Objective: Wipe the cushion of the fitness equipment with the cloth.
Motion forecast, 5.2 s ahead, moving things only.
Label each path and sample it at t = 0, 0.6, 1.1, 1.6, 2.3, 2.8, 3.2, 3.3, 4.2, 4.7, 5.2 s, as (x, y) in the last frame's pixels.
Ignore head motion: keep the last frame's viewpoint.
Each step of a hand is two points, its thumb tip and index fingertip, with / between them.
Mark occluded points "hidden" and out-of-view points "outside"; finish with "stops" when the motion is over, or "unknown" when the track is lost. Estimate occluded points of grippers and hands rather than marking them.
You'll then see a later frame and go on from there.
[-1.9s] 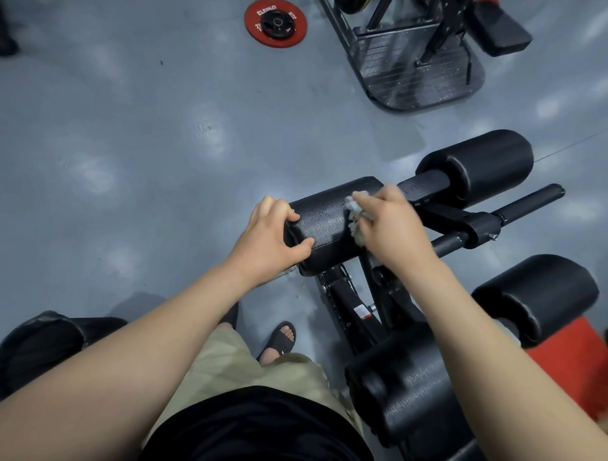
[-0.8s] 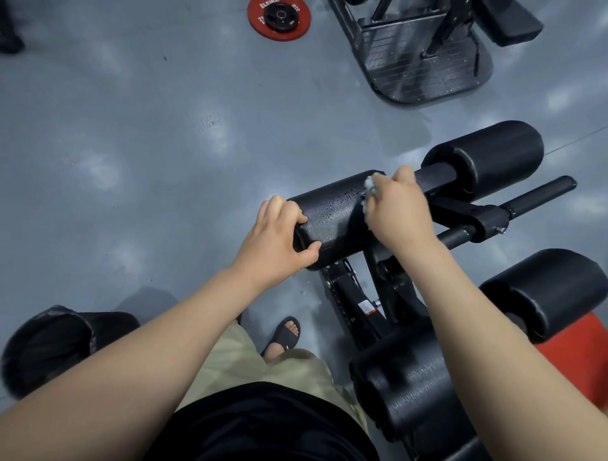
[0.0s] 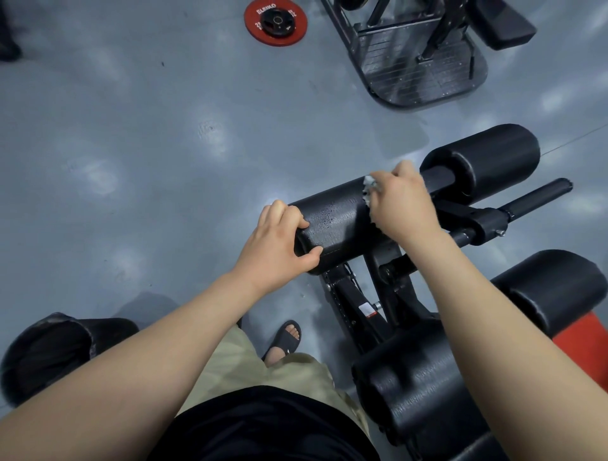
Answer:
pale blue-green cloth: (369, 190) (339, 206) (325, 228) (306, 235) (315, 221) (312, 232) (316, 231) (331, 224) (345, 216) (359, 213) (336, 220)
left hand: (319, 250)/(302, 227) (299, 234)/(300, 223) (263, 235)/(289, 212) (264, 239)/(289, 217) (293, 232)/(304, 205) (290, 230)/(295, 226) (295, 226)/(294, 225) (293, 225)/(292, 224) (307, 224)/(294, 218) (312, 228)/(291, 218) (311, 229)/(291, 218)
right hand: (376, 188)/(375, 185) (340, 222)/(336, 197) (332, 227)/(325, 206) (318, 237)/(302, 220) (324, 230)/(318, 205) (327, 239)/(324, 228) (330, 231)/(317, 213) (343, 222)/(324, 197) (356, 220)/(342, 200) (369, 212)/(366, 201) (349, 232)/(345, 224)

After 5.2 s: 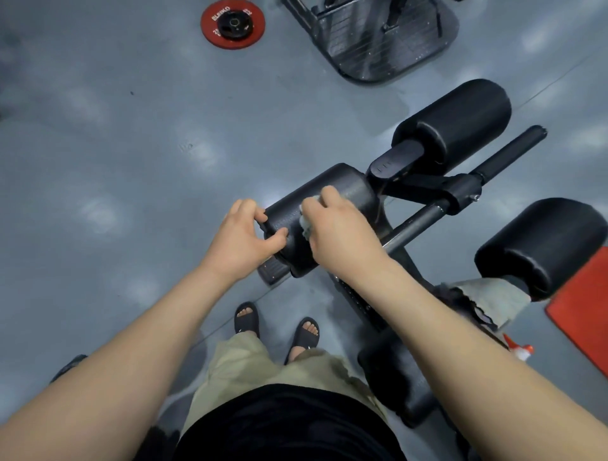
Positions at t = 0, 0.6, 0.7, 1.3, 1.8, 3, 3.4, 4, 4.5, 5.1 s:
pale blue-green cloth: (306, 219) (323, 206) (348, 190) (343, 199) (331, 204) (309, 220) (343, 195) (303, 225) (289, 236) (315, 222)
left hand: (285, 232)/(262, 225) (286, 231)/(262, 225) (286, 231)/(262, 226) (285, 229)/(261, 224) (284, 228)/(261, 224) (283, 229)/(261, 224) (284, 229)/(261, 224) (274, 231)/(265, 230) (248, 244)/(264, 229) (247, 251)/(268, 233)
right hand: (322, 228)/(315, 221) (335, 202)/(329, 190) (363, 182)/(364, 171) (359, 189)/(366, 180) (332, 198)/(336, 192) (313, 219)/(315, 217) (350, 192)/(353, 191) (310, 230)/(313, 228) (299, 244)/(295, 242) (323, 217)/(314, 209)

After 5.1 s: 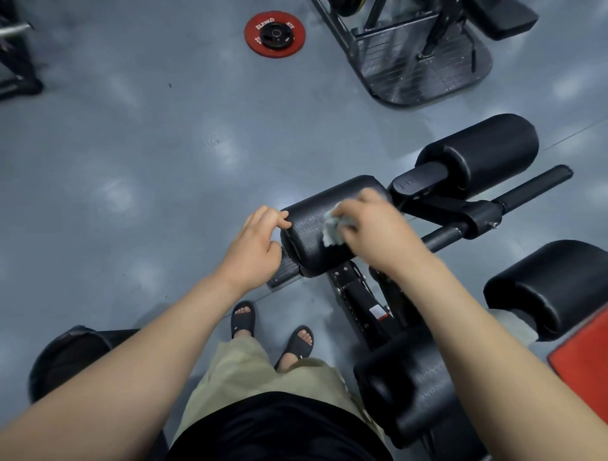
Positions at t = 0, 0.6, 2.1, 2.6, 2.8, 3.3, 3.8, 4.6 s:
pale blue-green cloth: (333, 226) (357, 206) (336, 219) (317, 247) (307, 256) (285, 341) (364, 363) (470, 315)
left hand: (263, 244)/(286, 230) (273, 267)/(293, 255) (262, 256)/(288, 231) (275, 275)/(300, 266) (296, 276)/(295, 260) (216, 324)/(222, 332) (373, 315)/(365, 330) (464, 259)/(449, 265)
right hand: (342, 222)/(334, 214) (370, 203)/(368, 195) (348, 215)/(340, 207) (327, 247)/(323, 238) (317, 264)/(309, 247) (318, 338)/(317, 328) (404, 349)/(407, 346) (526, 353)/(520, 320)

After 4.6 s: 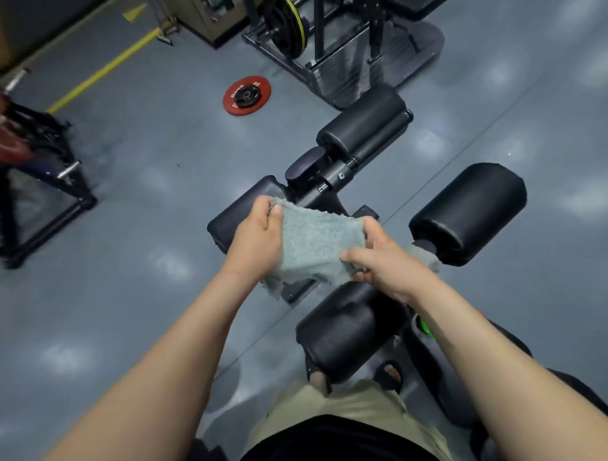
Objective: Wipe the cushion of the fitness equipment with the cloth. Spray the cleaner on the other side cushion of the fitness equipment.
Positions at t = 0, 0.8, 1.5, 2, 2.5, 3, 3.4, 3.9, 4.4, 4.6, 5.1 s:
pale blue-green cloth: (313, 245) (306, 206) (301, 216) stops
green spray bottle: (426, 327) (426, 327) (455, 324) (486, 318) (437, 230) (429, 226) (422, 201) (421, 157) (414, 160) (420, 148) (406, 155)
left hand: (275, 204)/(277, 212) (293, 197)/(296, 192) (413, 263)/(419, 257) (412, 256)/(418, 256) (376, 193)/(386, 186) (401, 174)/(414, 173) (332, 139)/(343, 138) (328, 138)/(321, 128) (323, 138)/(318, 134) (326, 134)/(316, 136) (326, 130)/(314, 131)
right hand: (340, 256)/(343, 236) (354, 234)/(356, 222) (464, 329)/(478, 333) (500, 294)/(495, 297) (437, 206)/(438, 208) (406, 217)/(403, 199) (408, 166)/(410, 135) (399, 130)/(394, 122) (391, 130)/(388, 117) (402, 117)/(401, 111) (377, 133)/(368, 108)

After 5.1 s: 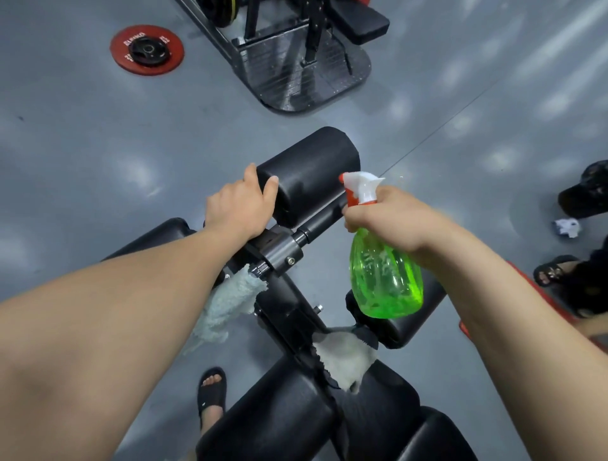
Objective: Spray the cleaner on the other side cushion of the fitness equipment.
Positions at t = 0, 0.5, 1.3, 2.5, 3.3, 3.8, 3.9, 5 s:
green spray bottle: (384, 266) (392, 254) (377, 258) (392, 254) (388, 251) (386, 257) (387, 262) (384, 304)
left hand: (270, 175)/(251, 165) (270, 179)/(248, 162) (270, 175)/(249, 163) (270, 177)/(251, 168) (271, 177)/(251, 168) (272, 178)/(251, 169) (272, 185)/(252, 170) (265, 191)/(260, 192)
right hand: (347, 220)/(336, 175) (364, 206)/(351, 167) (358, 212)/(353, 200) (363, 207)/(350, 166) (358, 192)/(352, 167) (353, 200)/(346, 164) (351, 205)/(341, 171) (360, 224)/(355, 227)

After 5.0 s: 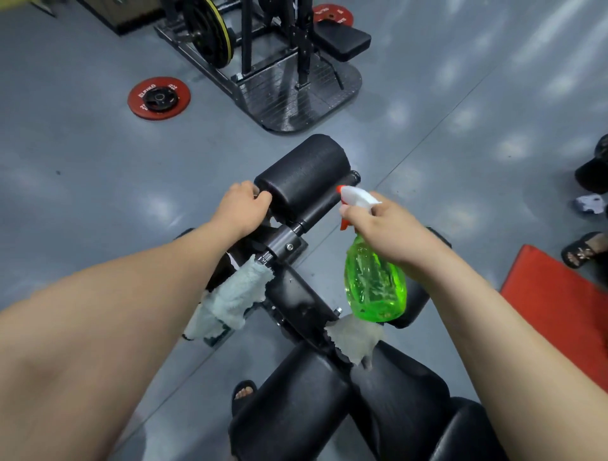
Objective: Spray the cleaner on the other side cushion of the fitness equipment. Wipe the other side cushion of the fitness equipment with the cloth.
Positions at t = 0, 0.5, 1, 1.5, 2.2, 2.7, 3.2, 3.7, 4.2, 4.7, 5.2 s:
pale blue-green cloth: (231, 298) (231, 298) (231, 298) (231, 298) (249, 288) (244, 285) (287, 239) (330, 221) (353, 160) (346, 148) (337, 143)
green spray bottle: (373, 273) (412, 353) (422, 401) (390, 386) (384, 381) stops
left hand: (264, 194)/(260, 197) (335, 279)/(337, 288) (363, 341)/(363, 336) (362, 340)/(365, 334) (243, 290)/(227, 282) (239, 263)/(241, 263) (276, 220)/(279, 221) (267, 200)/(274, 193) (263, 176)/(255, 192) (269, 175)/(251, 174) (265, 174)/(253, 184)
right hand: (341, 205)/(339, 210) (404, 288)/(398, 305) (423, 377)/(422, 385) (404, 395)/(402, 382) (317, 281)/(322, 289) (258, 268)/(265, 268) (306, 226)/(312, 212) (335, 202)/(329, 194) (361, 154)/(349, 148) (357, 140)/(346, 138) (345, 134)/(336, 130)

